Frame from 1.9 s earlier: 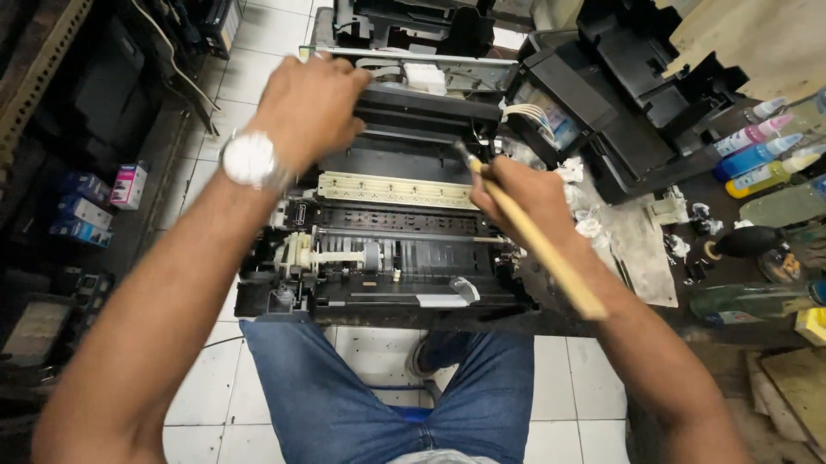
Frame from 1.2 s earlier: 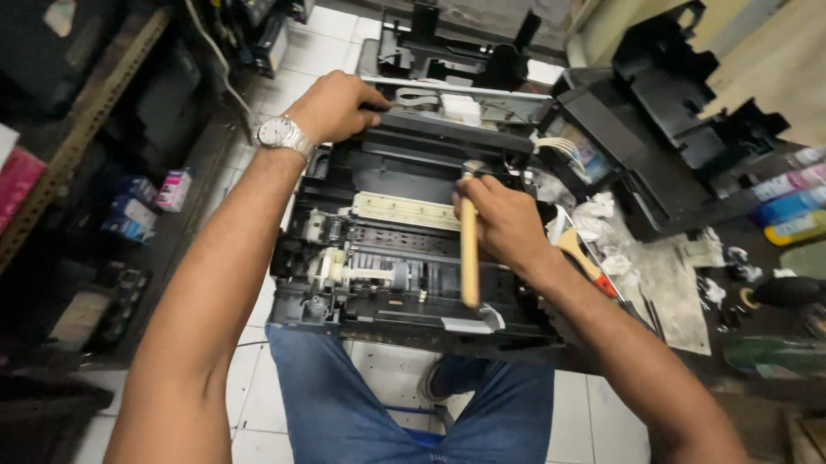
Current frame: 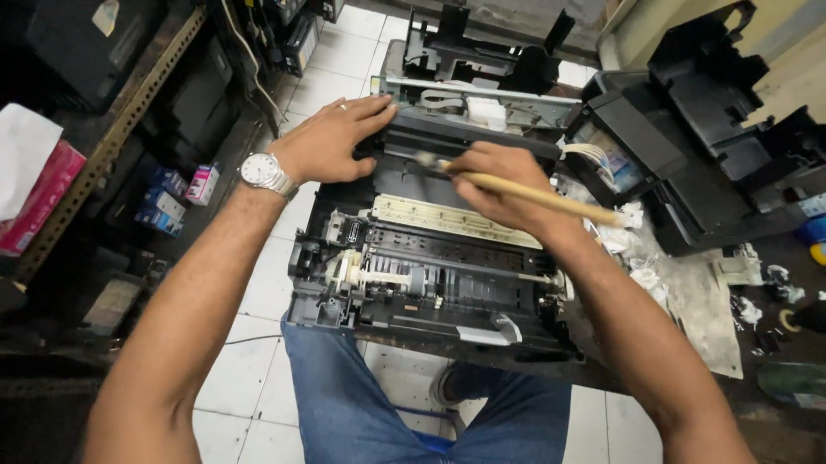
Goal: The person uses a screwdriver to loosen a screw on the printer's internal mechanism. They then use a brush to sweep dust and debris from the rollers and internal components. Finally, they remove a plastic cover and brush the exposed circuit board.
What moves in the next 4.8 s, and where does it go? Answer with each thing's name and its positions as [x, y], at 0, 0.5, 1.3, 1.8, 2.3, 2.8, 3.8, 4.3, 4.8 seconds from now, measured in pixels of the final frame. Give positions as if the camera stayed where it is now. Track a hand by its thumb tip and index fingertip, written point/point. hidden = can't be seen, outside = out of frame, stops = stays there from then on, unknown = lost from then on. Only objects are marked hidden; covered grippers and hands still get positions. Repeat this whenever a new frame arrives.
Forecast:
long wooden-handled brush: [516, 189] [599, 164] [505, 214] [500, 204] [489, 201] [519, 204] [584, 92] [512, 145] [475, 205]
left hand: [377, 164]/[398, 109] [368, 186]/[396, 110] [365, 187]/[394, 107] [362, 191]/[371, 106] [367, 190]/[379, 106] [368, 191]/[378, 110] stops
right hand: [459, 180]/[452, 175] [522, 197]/[525, 198] [432, 201]/[418, 193] [431, 190]/[420, 185] [425, 193]/[417, 184] [437, 187]/[427, 180] [524, 140]/[530, 155] [504, 195]/[543, 195] [491, 213]/[513, 205]

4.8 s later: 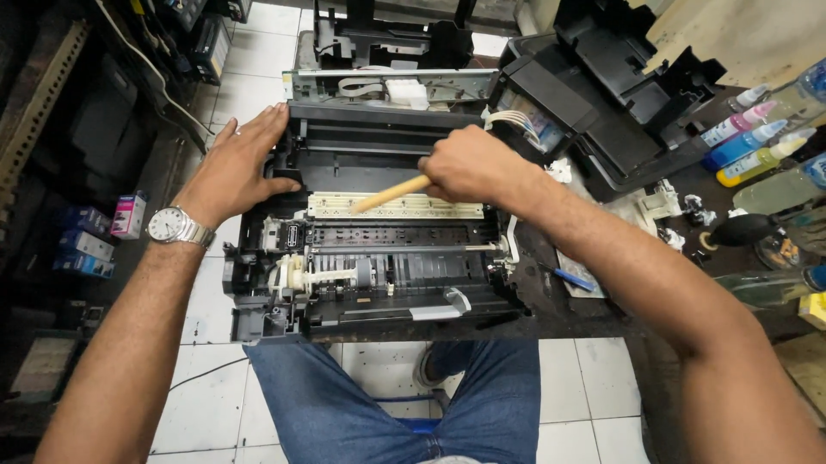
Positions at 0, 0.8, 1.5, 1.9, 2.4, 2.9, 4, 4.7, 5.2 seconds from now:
long wooden-handled brush: [410, 187] [480, 176] [701, 251] [756, 299] [648, 265] [618, 232] [657, 266] stops
black printer chassis with rollers: [385, 223] [386, 222] [386, 222] [386, 222] [386, 222] [389, 225] [385, 237] [383, 236] [369, 236]
left hand: [295, 192]/[289, 111] [246, 187]/[269, 147] [417, 371]/[424, 356] [421, 377]/[429, 372] [390, 334]/[393, 327] [398, 335]/[412, 328] [431, 339]/[419, 358] [407, 324]/[415, 320] [355, 339]/[377, 314]
right hand: [428, 192]/[447, 180] [424, 177]/[408, 173] [681, 262]/[709, 250] [715, 294]/[720, 313] [654, 290]/[663, 280] [628, 239]/[636, 227] [370, 130]/[401, 131] [381, 139]/[402, 132] [425, 136]/[429, 106]

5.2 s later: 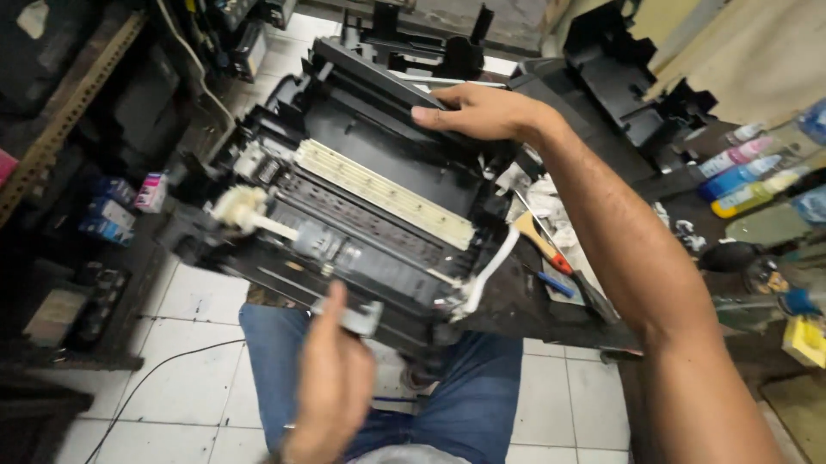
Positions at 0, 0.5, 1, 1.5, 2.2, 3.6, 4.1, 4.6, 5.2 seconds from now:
black printer chassis with rollers: [361, 206] [354, 189] [371, 230] [347, 243] [380, 233] stops
metal carriage frame with circuit board: [419, 81] [419, 81] [419, 81] [419, 81] [419, 81] [419, 81] [413, 79] [418, 98] [408, 94]
left hand: [334, 286]/[357, 271] [266, 174]/[269, 177] [323, 172]/[300, 133] [347, 150]/[347, 116] [393, 143]/[379, 129] [423, 210]/[445, 182] [395, 52]/[394, 51] [422, 63]/[418, 71] [374, 61]/[363, 41]
right hand: [415, 113]/[428, 96] [500, 170]/[454, 188] [439, 341]/[463, 276] [350, 403]/[380, 348] [363, 384]/[397, 328] [504, 130]/[501, 132] [571, 216]/[563, 222] [595, 269]/[591, 274] [586, 237]/[582, 250]

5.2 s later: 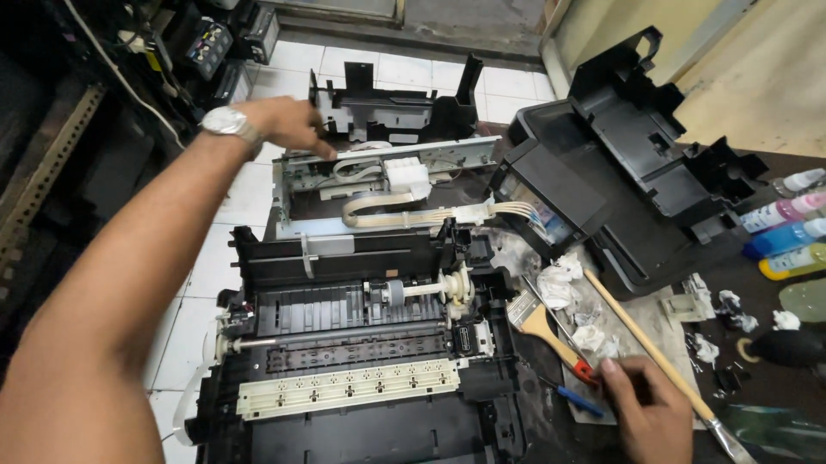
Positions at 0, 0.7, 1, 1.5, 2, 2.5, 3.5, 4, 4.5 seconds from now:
metal carriage frame with circuit board: [387, 170] [381, 169] [376, 170] [376, 172] [372, 163] [373, 154] [381, 151] [393, 148] [392, 153]
left hand: [337, 157]/[325, 126] [289, 130]/[268, 168] [288, 126]/[272, 164] [284, 126]/[271, 170] [283, 114]/[274, 155] [295, 133]/[297, 136] [313, 124]/[309, 141] [323, 116]/[313, 133] [325, 118]/[312, 135]
right hand: [609, 364]/[606, 377] [460, 144]/[455, 133] [437, 153]/[431, 140] [427, 154]/[422, 145] [434, 146]/[431, 142] [434, 147]/[441, 143] [393, 159]/[433, 153] [411, 158]/[462, 140] [443, 161]/[479, 152]

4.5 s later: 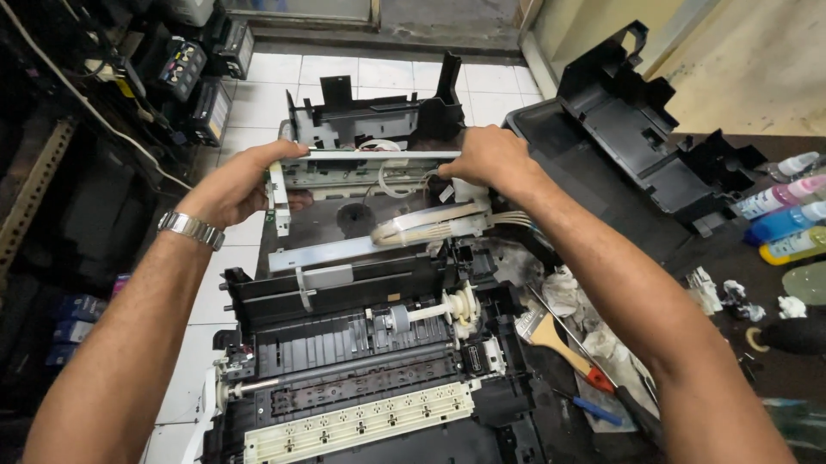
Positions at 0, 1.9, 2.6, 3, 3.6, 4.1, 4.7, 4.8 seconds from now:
long wooden-handled brush: hidden [644, 266] [433, 258] [406, 268] [413, 255] [438, 222] [436, 215] [442, 211]
left hand: [313, 144]/[300, 159] [295, 160]/[303, 158] [296, 156]/[280, 160] stops
right hand: [437, 174]/[474, 161] [627, 287]/[662, 260] [414, 260]/[425, 242] [384, 257]/[387, 248] [383, 249]/[387, 237] [422, 215]/[424, 204] stops

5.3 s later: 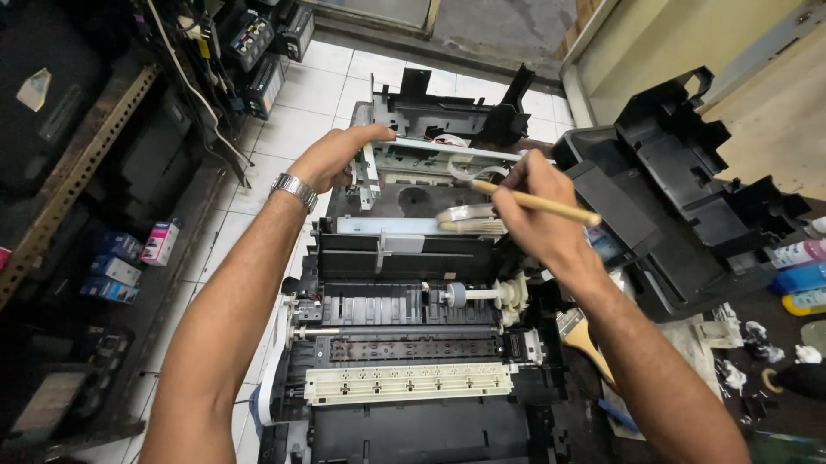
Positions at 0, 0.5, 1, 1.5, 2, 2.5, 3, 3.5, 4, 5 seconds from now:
long wooden-handled brush: [527, 200] [537, 205] [673, 196] [739, 218] [735, 198] [677, 76] [644, 55] [604, 54] [597, 61] [561, 39]
metal carriage frame with circuit board: [454, 160] [456, 160] [458, 161] [464, 157] [461, 150] [463, 143] stops
left hand: [398, 129]/[370, 141] [396, 129]/[369, 141] [398, 130]/[384, 136] [405, 128]/[401, 131] [399, 131]/[386, 131] [397, 143]/[388, 80] [390, 145]/[386, 81] [388, 144]/[382, 83] stops
right hand: [502, 199]/[508, 196] [502, 199]/[508, 195] [595, 181]/[608, 175] [712, 208]/[733, 206] [727, 188]/[749, 192] [653, 68]/[659, 76] [652, 38]/[657, 43] [607, 32]/[624, 31] [601, 32]/[607, 36] [578, 10]/[578, 17]

